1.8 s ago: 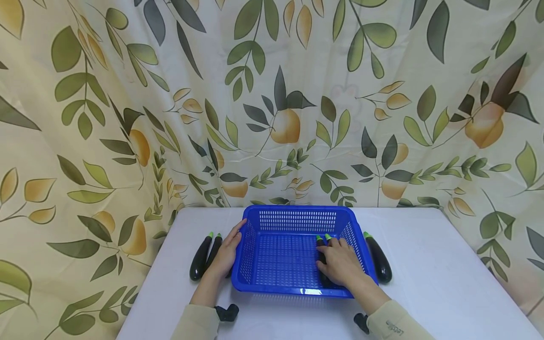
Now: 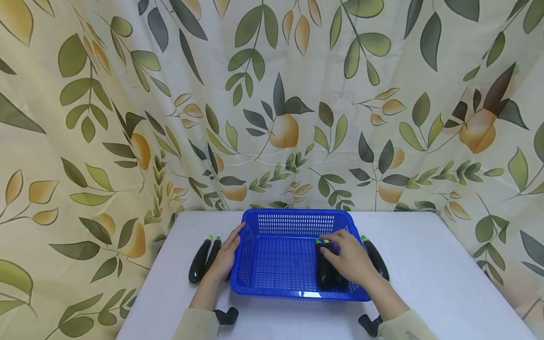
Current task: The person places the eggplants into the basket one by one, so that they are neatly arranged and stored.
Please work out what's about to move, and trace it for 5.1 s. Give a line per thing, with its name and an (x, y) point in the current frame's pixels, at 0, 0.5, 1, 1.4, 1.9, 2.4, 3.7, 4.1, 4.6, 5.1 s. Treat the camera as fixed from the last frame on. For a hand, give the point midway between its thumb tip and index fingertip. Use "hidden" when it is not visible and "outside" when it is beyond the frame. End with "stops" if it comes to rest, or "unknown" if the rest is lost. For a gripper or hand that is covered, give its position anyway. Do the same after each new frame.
right hand: (331, 243) (351, 232) (366, 231) (381, 234) (383, 243) (380, 248) (386, 251) (387, 251) (386, 248) (385, 243)

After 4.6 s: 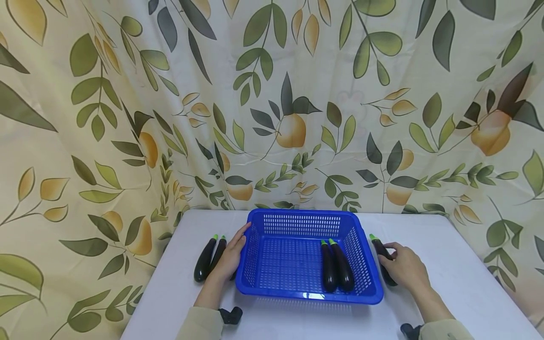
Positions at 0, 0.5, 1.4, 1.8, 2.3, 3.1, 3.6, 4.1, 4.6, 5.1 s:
dark purple eggplant: (384, 261) (383, 256) (384, 246) (382, 241) (377, 238) (365, 236) (356, 237) (349, 238) (343, 238) (338, 240)
right hand: (394, 250) (393, 245) (391, 236) (388, 232) (384, 228) (369, 226) (360, 228) (352, 229) (346, 232) (340, 233)

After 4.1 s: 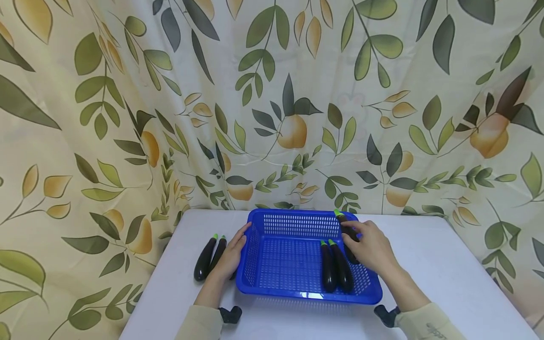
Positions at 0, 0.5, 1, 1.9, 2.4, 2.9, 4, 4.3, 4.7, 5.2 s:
dark purple eggplant: (349, 238) (343, 239) (338, 240) (332, 244) (325, 248) (319, 252) (312, 258) (310, 261) stops
right hand: (352, 230) (345, 232) (340, 234) (334, 237) (328, 241) (323, 245) (316, 251) (315, 253) stops

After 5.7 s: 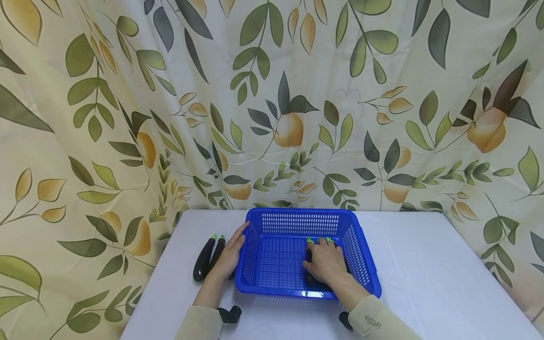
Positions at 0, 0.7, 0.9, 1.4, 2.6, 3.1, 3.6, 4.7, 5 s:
right hand: (315, 255) (314, 252) (314, 251) (316, 245) (342, 235) (352, 233) (359, 233) (367, 240) (365, 239)

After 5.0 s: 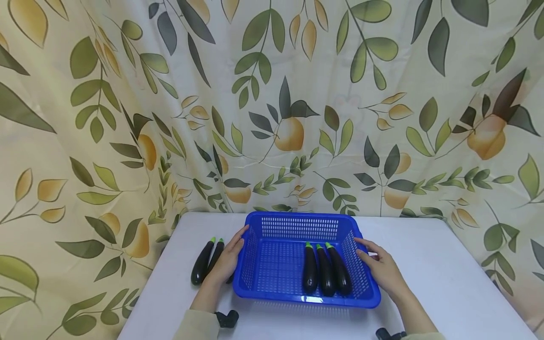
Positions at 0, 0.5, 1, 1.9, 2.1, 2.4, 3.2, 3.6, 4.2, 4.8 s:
left hand: (255, 231) (255, 231) (254, 231) (255, 231) (253, 231) (242, 229) (219, 245) (219, 253) (217, 254) (214, 254)

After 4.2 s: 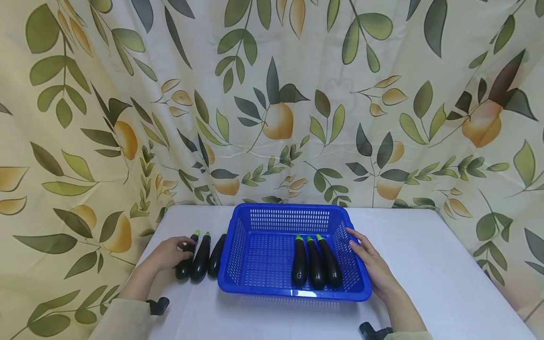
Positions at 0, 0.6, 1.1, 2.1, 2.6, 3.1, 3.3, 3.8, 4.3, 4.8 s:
dark purple eggplant: (187, 256) (184, 255) (185, 252) (192, 246) (197, 244) (204, 242) (207, 240) (217, 241) (224, 240) (232, 237)
left hand: (204, 249) (200, 249) (202, 245) (210, 240) (214, 236) (221, 234) (224, 233) (233, 233) (241, 231) (248, 230)

